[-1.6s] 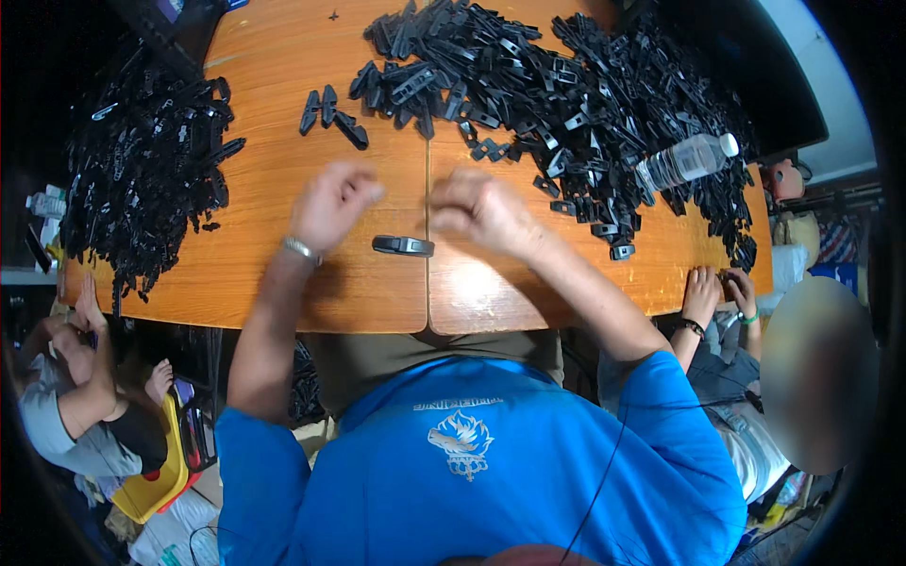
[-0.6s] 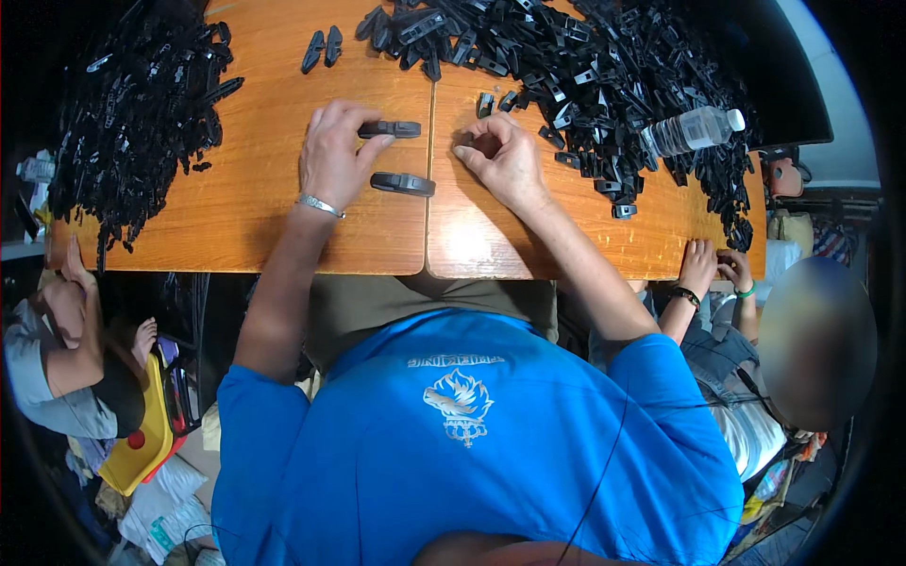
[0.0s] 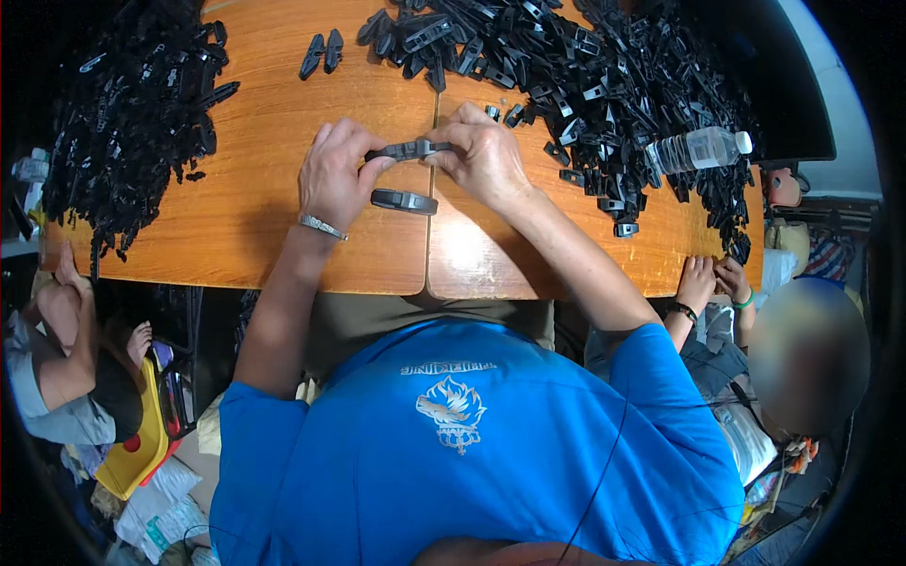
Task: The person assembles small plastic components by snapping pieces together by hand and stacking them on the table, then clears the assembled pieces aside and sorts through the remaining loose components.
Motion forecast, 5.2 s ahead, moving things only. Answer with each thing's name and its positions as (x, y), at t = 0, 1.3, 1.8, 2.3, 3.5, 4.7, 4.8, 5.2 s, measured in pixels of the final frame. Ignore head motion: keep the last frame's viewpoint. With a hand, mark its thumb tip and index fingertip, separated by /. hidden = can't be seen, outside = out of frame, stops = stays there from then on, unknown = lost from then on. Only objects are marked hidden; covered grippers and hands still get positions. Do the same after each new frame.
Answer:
black plastic clip: (399, 150) (409, 190) stops
black plastic clip: hidden hidden (421, 45) (402, 109) (400, 127) (418, 175) stops
black plastic clip: hidden hidden hidden hidden hidden (432, 84) (432, 86) (405, 91)
left hand: (384, 161)/(377, 147) (402, 46)/(408, 29) (418, 64)/(408, 42) (386, 106)/(394, 94) (391, 136)/(386, 128) (424, 101)/(419, 89) (420, 100)/(415, 89) (401, 86)/(401, 80)
right hand: (431, 163)/(429, 141) (465, 130)/(468, 112) (459, 160)/(459, 146) (481, 171)/(475, 159) (420, 133)/(415, 115) (476, 140)/(486, 129) (472, 143)/(483, 132) (440, 142)/(455, 121)

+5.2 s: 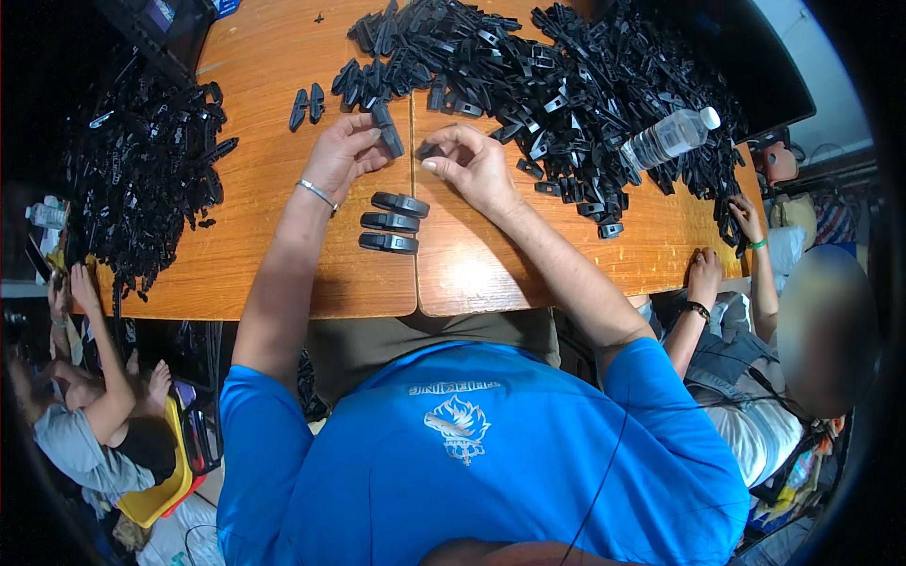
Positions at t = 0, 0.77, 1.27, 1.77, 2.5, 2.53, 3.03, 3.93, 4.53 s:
black plastic clip: (386, 130) (391, 168) (388, 171) (388, 167) (400, 190) stops
black plastic clip: hidden (431, 134) (438, 129) (438, 129) (437, 130) (433, 129) (415, 125) (396, 157) (402, 175)
left hand: (379, 127)/(380, 121) (393, 177)/(399, 149) (384, 176)/(379, 166) (387, 174)/(385, 163) (429, 139)/(424, 125) (424, 138)/(420, 125) (410, 152)/(419, 136) (384, 167)/(379, 155) (388, 123)/(371, 105)
right hand: (420, 173)/(431, 153) (438, 167)/(437, 150) (411, 177)/(410, 155) (404, 173)/(409, 162) (470, 120)/(474, 109) (469, 121)/(475, 110) (457, 155)/(464, 141) (425, 162)/(424, 143) (444, 124)/(442, 111)

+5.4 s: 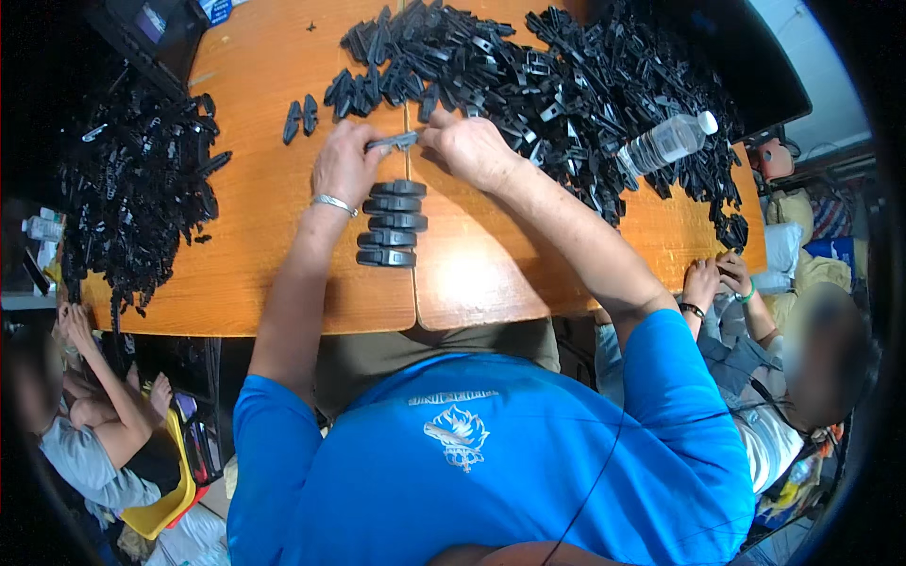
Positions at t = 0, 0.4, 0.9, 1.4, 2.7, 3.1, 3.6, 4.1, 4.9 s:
black plastic clip: hidden hidden hidden hidden hidden hidden hidden (382, 166) (370, 205)
black plastic clip: (292, 122) (292, 122) (292, 122) (292, 122) (292, 122) (292, 122) (315, 128) (340, 135) (333, 151)
left hand: (381, 149)/(376, 138) (394, 156)/(399, 132) (384, 155)/(379, 140) (388, 160)/(381, 150) (246, 374)/(244, 372) (312, 158)/(290, 130) (384, 132)/(370, 100) (388, 172)/(383, 149) (363, 215)/(361, 197)
right hand: (440, 153)/(430, 143) (441, 165)/(436, 156) (439, 151)/(442, 142) (413, 158)/(411, 139) (354, 319)/(331, 312) (517, 205)/(513, 186) (456, 176)/(455, 161) (457, 215)/(455, 194) (461, 242)/(456, 223)

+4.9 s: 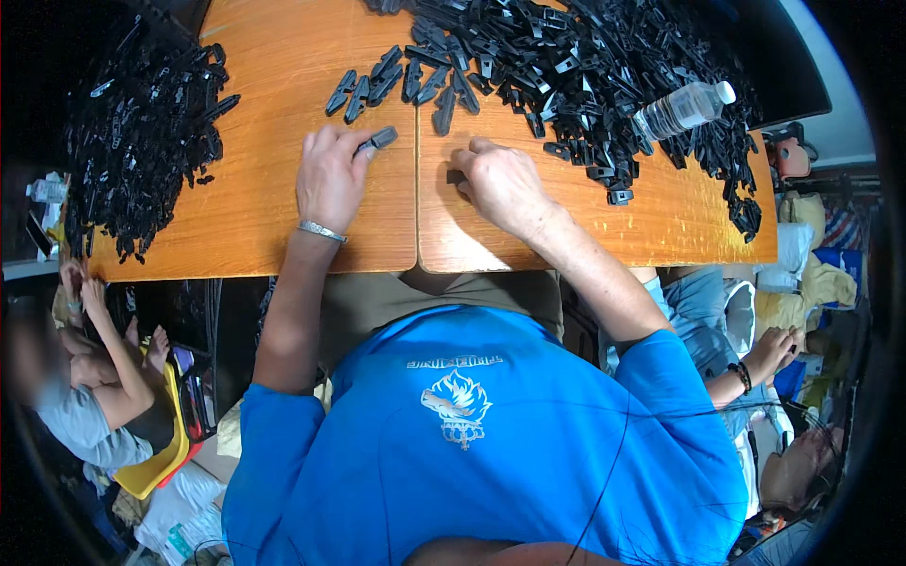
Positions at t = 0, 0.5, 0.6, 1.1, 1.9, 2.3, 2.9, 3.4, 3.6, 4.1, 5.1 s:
black plastic clip: (375, 141) (383, 171) (381, 170) (385, 165) (417, 190) stops
black plastic clip: (444, 110) (444, 110) (444, 110) (444, 110) (444, 110) (447, 117) (410, 151) (408, 149) (404, 144) (424, 172) (424, 172)
black plastic clip: hidden hidden hidden hidden hidden hidden hidden hidden (414, 79) (426, 58) (434, 118)
left hand: (369, 155)/(368, 137) (381, 183)/(374, 171) (381, 183)/(371, 173) (380, 177)/(370, 171) (420, 142)/(412, 130) (439, 127)/(426, 116) (394, 163)/(387, 150) (400, 162)/(393, 151) (400, 158)/(392, 146) (436, 95)/(449, 67) (426, 129)/(435, 108)
right hand: (468, 187)/(464, 167) (418, 177)/(414, 155) (419, 175)/(415, 156) (421, 169)/(422, 158) (509, 129)/(515, 116) (512, 141)/(506, 124) (470, 159)/(470, 143) (430, 158)/(427, 141) (423, 158)/(420, 139) (502, 111)/(511, 97) (479, 143)/(474, 120)

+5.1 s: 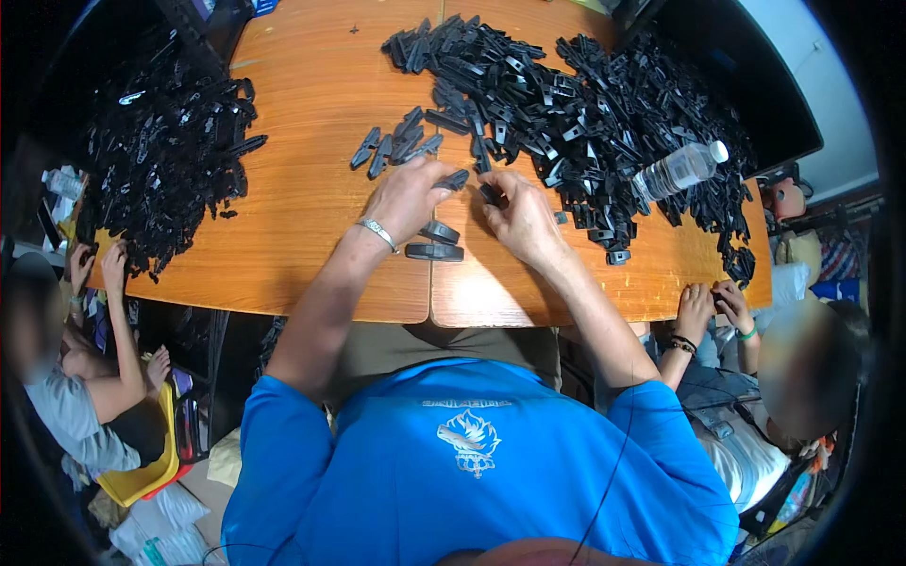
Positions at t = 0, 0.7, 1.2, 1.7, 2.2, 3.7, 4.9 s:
black plastic clip: (450, 181) (447, 192) (438, 193) (448, 193) (457, 226) stops
black plastic clip: hidden hidden hidden hidden (484, 162) (449, 189) (447, 202)
left hand: (441, 190)/(450, 170) (436, 197)/(433, 183) (437, 200)/(434, 187) (441, 201)/(439, 189) (466, 168)/(479, 156) (456, 198)/(463, 175) (431, 206)/(426, 192)
right hand: (489, 206)/(486, 184) (483, 227)/(489, 210) (471, 202)/(475, 182) (462, 206)/(463, 189) (518, 168)/(513, 154) (492, 210)/(494, 194) (465, 204)/(463, 185)

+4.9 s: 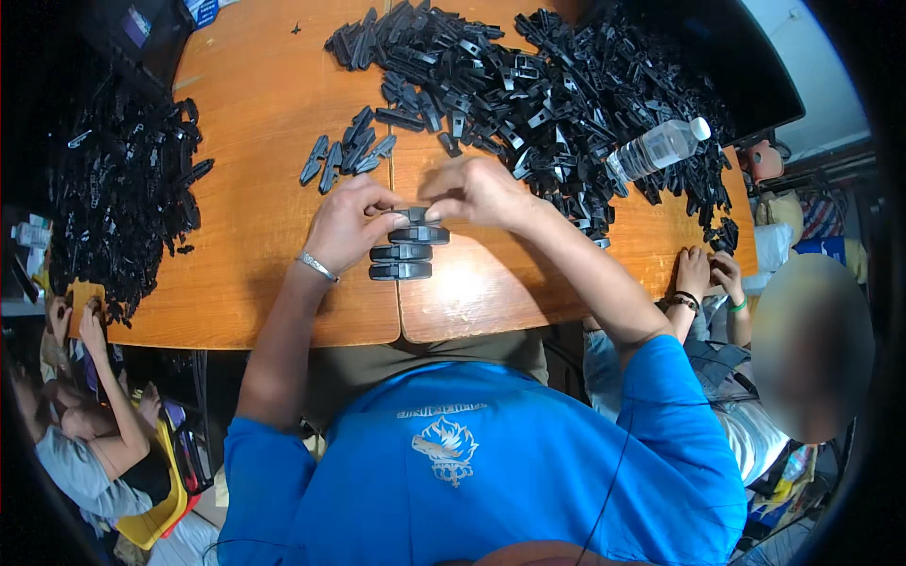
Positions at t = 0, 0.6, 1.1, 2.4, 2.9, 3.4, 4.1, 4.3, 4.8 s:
black plastic clip: (375, 154) (420, 197) (405, 191) (408, 208) stops
black plastic clip: (330, 167) (330, 167) (330, 167) (328, 148) (332, 167) (365, 177) (380, 186) (383, 184) (390, 199)
left hand: (394, 215)/(387, 201) (424, 204)/(431, 187) (399, 198)/(394, 183) (344, 177)/(335, 157) (336, 179)/(330, 171) (354, 186)/(356, 166) (375, 196)/(364, 184) (379, 194)/(367, 184) (359, 171)/(353, 170)
right hand: (430, 210)/(427, 189) (450, 178)/(461, 169) (454, 193)/(461, 177) (464, 160)/(465, 145) (452, 131)/(464, 117) (460, 151)/(459, 132) (414, 184)/(407, 170) (409, 183)/(399, 169) (446, 142)/(449, 133)

